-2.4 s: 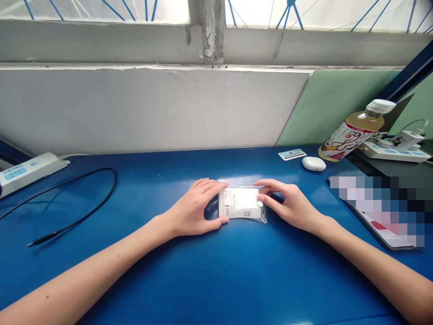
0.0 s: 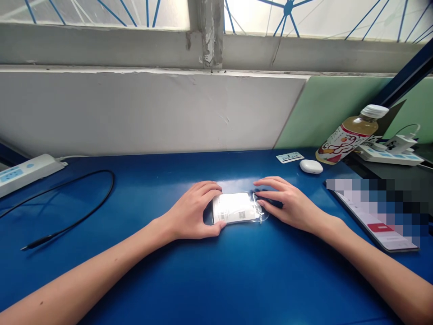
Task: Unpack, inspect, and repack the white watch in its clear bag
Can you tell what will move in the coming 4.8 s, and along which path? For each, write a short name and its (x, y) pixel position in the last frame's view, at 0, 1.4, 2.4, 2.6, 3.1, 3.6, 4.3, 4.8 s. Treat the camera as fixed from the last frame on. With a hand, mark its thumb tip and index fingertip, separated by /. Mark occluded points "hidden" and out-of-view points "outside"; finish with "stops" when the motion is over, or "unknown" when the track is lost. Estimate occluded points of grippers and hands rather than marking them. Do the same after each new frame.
white wristwatch: hidden hidden (264, 204) (263, 203) (265, 185) (291, 159) (268, 192) (260, 154)
left hand: (222, 225)/(225, 198) (223, 222)/(228, 198) (224, 221)/(226, 195) (222, 220)/(225, 194) (221, 221)/(224, 198) (221, 218)/(225, 190) (238, 218)/(247, 199) (233, 201)/(244, 211)
right hand: (261, 202)/(252, 200) (257, 211)/(249, 205) (264, 214)/(258, 202) (257, 214)/(249, 201) (274, 188)/(263, 179) (300, 163)/(289, 156) (273, 199)/(262, 188) (232, 153)/(254, 165)

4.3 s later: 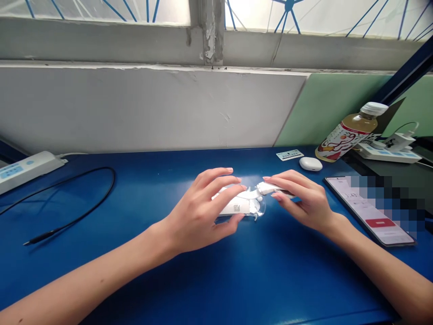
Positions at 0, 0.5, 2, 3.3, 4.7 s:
white wristwatch: (268, 188) (261, 149) (239, 175) (254, 152) (235, 191)
left hand: (239, 212)/(248, 194) (234, 195)/(245, 206) (244, 197)/(255, 209) (228, 209)/(243, 187) (257, 213)/(260, 221)
right hand: (273, 195)/(262, 183) (233, 147)/(255, 160) (238, 156)/(232, 171) (259, 130)/(251, 137) (231, 177)/(215, 167)

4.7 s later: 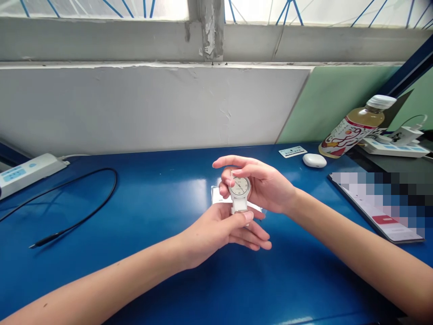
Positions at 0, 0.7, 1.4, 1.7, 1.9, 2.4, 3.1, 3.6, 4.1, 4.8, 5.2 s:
clear plastic bag with white label: (232, 198) (232, 198) (232, 198) (232, 198) (232, 198) (240, 202) (241, 198) (238, 199) stops
white wristwatch: (239, 190) (234, 161) (256, 193) (258, 194) (258, 190) (267, 188) (259, 190) (254, 195) hidden hidden hidden
left hand: (263, 212)/(266, 220) (240, 177)/(242, 180) (241, 207)/(258, 187) (242, 204)/(260, 189) (243, 207)/(252, 181) (239, 215)/(240, 191) (236, 207)/(238, 189) (237, 209)/(239, 192) (238, 210)/(239, 191) (240, 222)/(239, 190) (240, 224)/(238, 191)
right hand: (235, 176)/(219, 166) (265, 169)/(253, 153) (265, 199)/(254, 187) (263, 195)/(252, 186) (265, 190)/(256, 183) (269, 182)/(265, 182) (261, 186)/(259, 186) (262, 198)/(251, 196) (264, 212)/(256, 201) (260, 216)/(251, 195) (258, 211)/(247, 196)

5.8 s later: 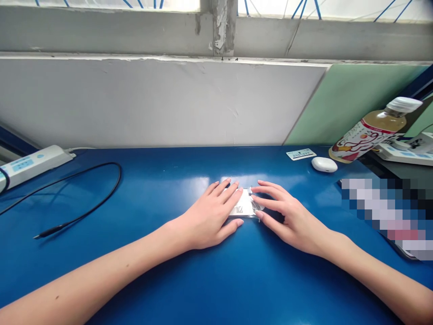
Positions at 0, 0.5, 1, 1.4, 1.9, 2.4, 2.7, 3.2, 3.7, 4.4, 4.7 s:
clear plastic bag with white label: (242, 203) (241, 203) (242, 203) (242, 203) (243, 203) (242, 205) (242, 204) (240, 204) (246, 207) (257, 211) (254, 214)
right hand: (258, 214)/(249, 205) (259, 214)/(247, 204) (259, 213)/(246, 204) (259, 214)/(246, 204) (257, 216)/(245, 202) (248, 233)/(240, 199) (248, 232)/(240, 201) (250, 213)/(243, 209) (264, 198)/(255, 194) (265, 186)/(259, 180) (262, 189)/(257, 183)

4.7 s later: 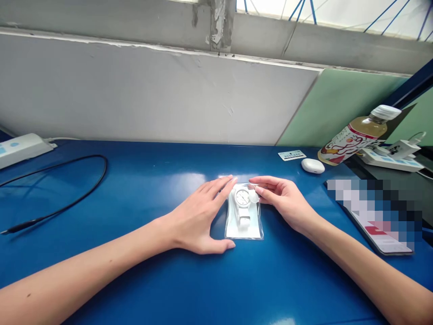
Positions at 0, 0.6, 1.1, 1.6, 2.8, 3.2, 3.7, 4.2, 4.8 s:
clear plastic bag with white label: (244, 212) (239, 212) (240, 207) (239, 206) (239, 204) (238, 205) (239, 205) (239, 205) (234, 202)
left hand: (230, 246)/(239, 182) (233, 239)/(236, 181) (230, 208)/(226, 179) (232, 226)/(233, 185) (234, 228)/(232, 184) (234, 229)/(233, 186) (235, 228)/(232, 186) (232, 228)/(233, 184) (231, 217)/(230, 188)
right hand: (253, 187)/(248, 181) (250, 234)/(240, 187) (249, 227)/(241, 183) (252, 235)/(243, 179) (252, 232)/(247, 177) (252, 232)/(245, 180) (252, 232)/(246, 180) (253, 231)/(245, 178) (256, 207)/(247, 190)

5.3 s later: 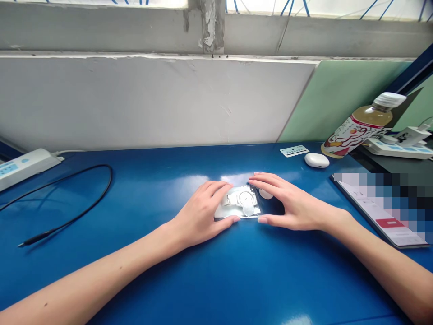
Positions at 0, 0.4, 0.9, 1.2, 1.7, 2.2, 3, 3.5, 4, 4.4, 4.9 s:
clear plastic bag with white label: (237, 201) (241, 197) (240, 196) (243, 192) (246, 194) (241, 200) (240, 198) (240, 199) (241, 202) stops
white wristwatch: (243, 199) (246, 193) (246, 193) (247, 190) hidden hidden hidden hidden hidden hidden hidden
left hand: (236, 217)/(239, 188) (234, 211)/(228, 182) (236, 211)/(228, 187) (231, 202)/(229, 188) (232, 208)/(227, 168) (234, 215)/(231, 184) (233, 214)/(226, 186) (231, 216)/(227, 188) stops
right hand: (260, 219)/(247, 183) (261, 213)/(252, 180) (261, 215)/(250, 183) (266, 194)/(253, 190) (261, 191)/(258, 192) (258, 212)/(254, 179) (259, 219)/(250, 180) (253, 208)/(249, 180) (251, 210)/(246, 181) (254, 204)/(246, 183) (259, 199)/(244, 185)

